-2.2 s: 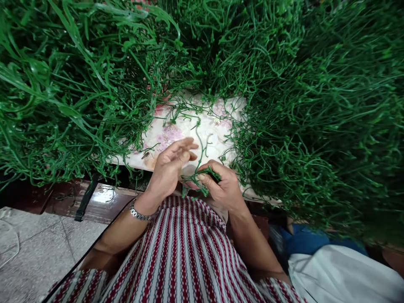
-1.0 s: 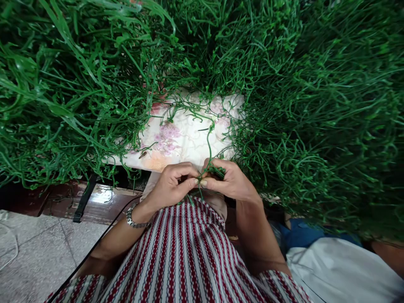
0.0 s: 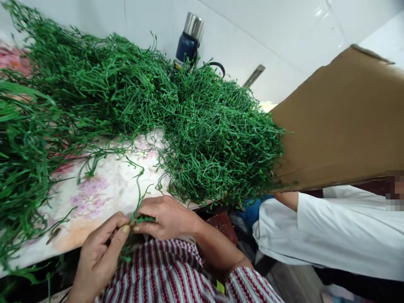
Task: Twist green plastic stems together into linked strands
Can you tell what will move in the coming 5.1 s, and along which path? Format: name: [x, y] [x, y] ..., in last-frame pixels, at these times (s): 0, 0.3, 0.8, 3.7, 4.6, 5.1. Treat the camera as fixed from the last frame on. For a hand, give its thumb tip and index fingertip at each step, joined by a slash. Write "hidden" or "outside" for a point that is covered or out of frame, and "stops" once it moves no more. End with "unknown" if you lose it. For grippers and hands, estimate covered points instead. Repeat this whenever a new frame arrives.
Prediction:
long green plastic stem: [136, 210] [131, 215] [132, 227] [122, 199] [118, 203] [119, 204]
left hand: [129, 224]/[129, 228] [136, 227]/[131, 238] [134, 240]/[124, 258] [122, 211]/[129, 219] [121, 212]/[124, 211] [130, 213]/[125, 218]
right hand: [135, 229]/[141, 223] [134, 233]/[140, 220] [142, 242]/[140, 244] [228, 159]/[217, 151] [125, 225]/[130, 220] [131, 218]/[130, 217]

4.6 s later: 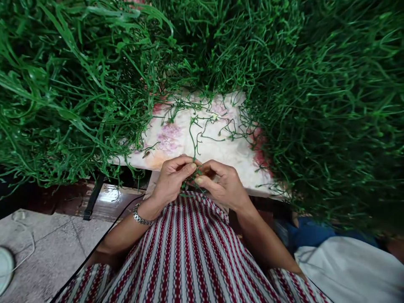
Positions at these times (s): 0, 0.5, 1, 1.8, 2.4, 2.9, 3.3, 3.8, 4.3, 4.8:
long green plastic stem: [194, 157] [195, 158] [198, 161] [192, 148] [193, 148] [190, 153] [194, 156] [184, 136] [191, 142] [196, 156]
left hand: [197, 165]/[199, 165] [203, 169]/[197, 172] [204, 171]/[200, 175] [200, 153]/[196, 158] [204, 155]/[198, 156] [205, 160]/[205, 160] [209, 162]/[208, 165] [195, 149]/[190, 153] [197, 159]/[191, 161] [195, 176]/[189, 186]
right hand: [197, 177]/[199, 175] [205, 174]/[200, 172] [206, 176]/[202, 178] [219, 168]/[212, 171] [209, 170]/[209, 159] [206, 172]/[204, 166] [207, 169]/[208, 170] [204, 190]/[205, 196] [263, 171]/[267, 154] [212, 167]/[204, 155]

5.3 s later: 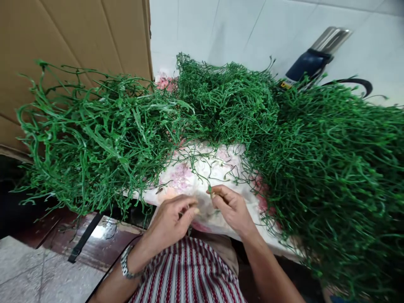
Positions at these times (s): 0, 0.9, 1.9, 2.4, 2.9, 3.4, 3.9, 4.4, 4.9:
small bunch of green plastic stems: hidden [212, 177] [212, 172] [222, 176] [213, 189] [204, 193] [184, 207] [182, 210] [215, 203]
left hand: [196, 208]/[201, 205] [208, 194]/[210, 200] [204, 195]/[206, 201] [221, 217]/[228, 218] [224, 173]/[221, 167] [216, 179]/[213, 173] [187, 201]/[187, 204] [183, 200]/[184, 204] [209, 179]/[216, 176]
right hand: [210, 196]/[208, 197] [229, 208]/[220, 206] [174, 96]/[172, 92] [223, 190]/[219, 188] [231, 186]/[222, 182] [214, 133]/[209, 129] [215, 136]/[211, 134] [224, 214]/[220, 212] [221, 229]/[215, 223]

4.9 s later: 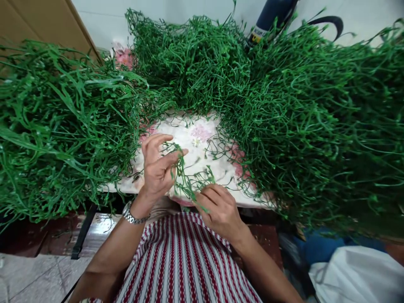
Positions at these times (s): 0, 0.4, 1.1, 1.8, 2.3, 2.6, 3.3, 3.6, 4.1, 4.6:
small bunch of green plastic stems: [186, 177] [193, 176] [194, 178] [193, 176] [168, 174] [176, 186] [186, 189] [186, 191] [188, 193] [186, 189]
left hand: [175, 154]/[182, 150] [167, 164]/[171, 169] [178, 176]/[179, 178] [177, 177]/[180, 179] [169, 170]/[167, 167] [180, 184]/[179, 186] [188, 181]/[193, 183] [192, 187]/[191, 192] [186, 187]/[188, 190] [187, 188]/[189, 184]
right hand: [197, 199]/[192, 195] [189, 204]/[188, 200] [190, 213]/[186, 203] [196, 213]/[189, 208] [224, 191]/[215, 183] [211, 171]/[201, 156] [196, 178]/[194, 175] [195, 184]/[195, 178] [198, 189]/[193, 182] [196, 186]/[191, 181]

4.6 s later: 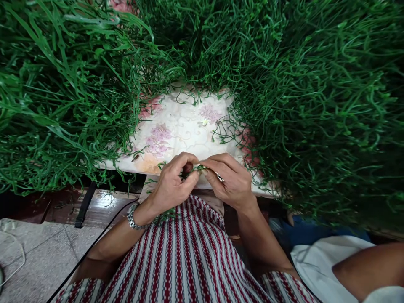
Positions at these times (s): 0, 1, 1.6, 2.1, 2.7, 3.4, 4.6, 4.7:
small bunch of green plastic stems: [193, 172] [194, 177] [183, 192] [194, 180] [193, 180] [192, 194] [174, 184] [177, 180]
left hand: [194, 171]/[197, 167] [199, 175]/[196, 183] [203, 181]/[200, 184] [200, 175]/[202, 176] [193, 175]/[195, 180] [199, 189]/[190, 199] [180, 155]/[181, 157] [186, 154]/[187, 155]
right hand: [205, 170]/[200, 164] [208, 175]/[204, 178] [215, 170]/[210, 173] [199, 177]/[199, 173] [198, 180]/[198, 176] [201, 193]/[205, 196] [237, 152]/[235, 148] [242, 154]/[239, 141]

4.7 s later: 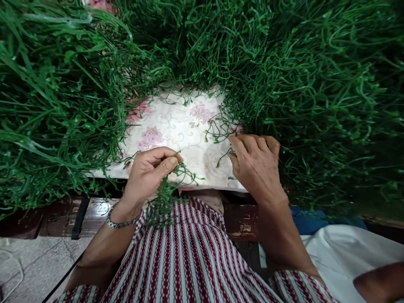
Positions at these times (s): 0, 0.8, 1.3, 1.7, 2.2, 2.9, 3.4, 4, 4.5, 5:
small bunch of green plastic stems: [168, 187] [185, 171] [179, 177] [180, 189] [178, 192] [173, 207] [180, 191] [180, 207] [179, 186] [178, 186]
left hand: [176, 159]/[178, 159] [185, 172]/[190, 165] [183, 176]/[183, 178] [182, 178]/[180, 184] [183, 180]/[178, 187] [175, 199]/[168, 209] [182, 182]/[176, 189] [180, 201]/[177, 209] [179, 177]/[176, 183] [179, 172]/[177, 175]
right hand: [235, 153]/[231, 140] [187, 175]/[193, 169] [178, 183]/[186, 173] [182, 183]/[186, 177] [180, 183]/[183, 178] [186, 193]/[187, 198] [181, 187]/[183, 183] [184, 202]/[188, 204] [217, 165]/[212, 166] [177, 183]/[180, 186]

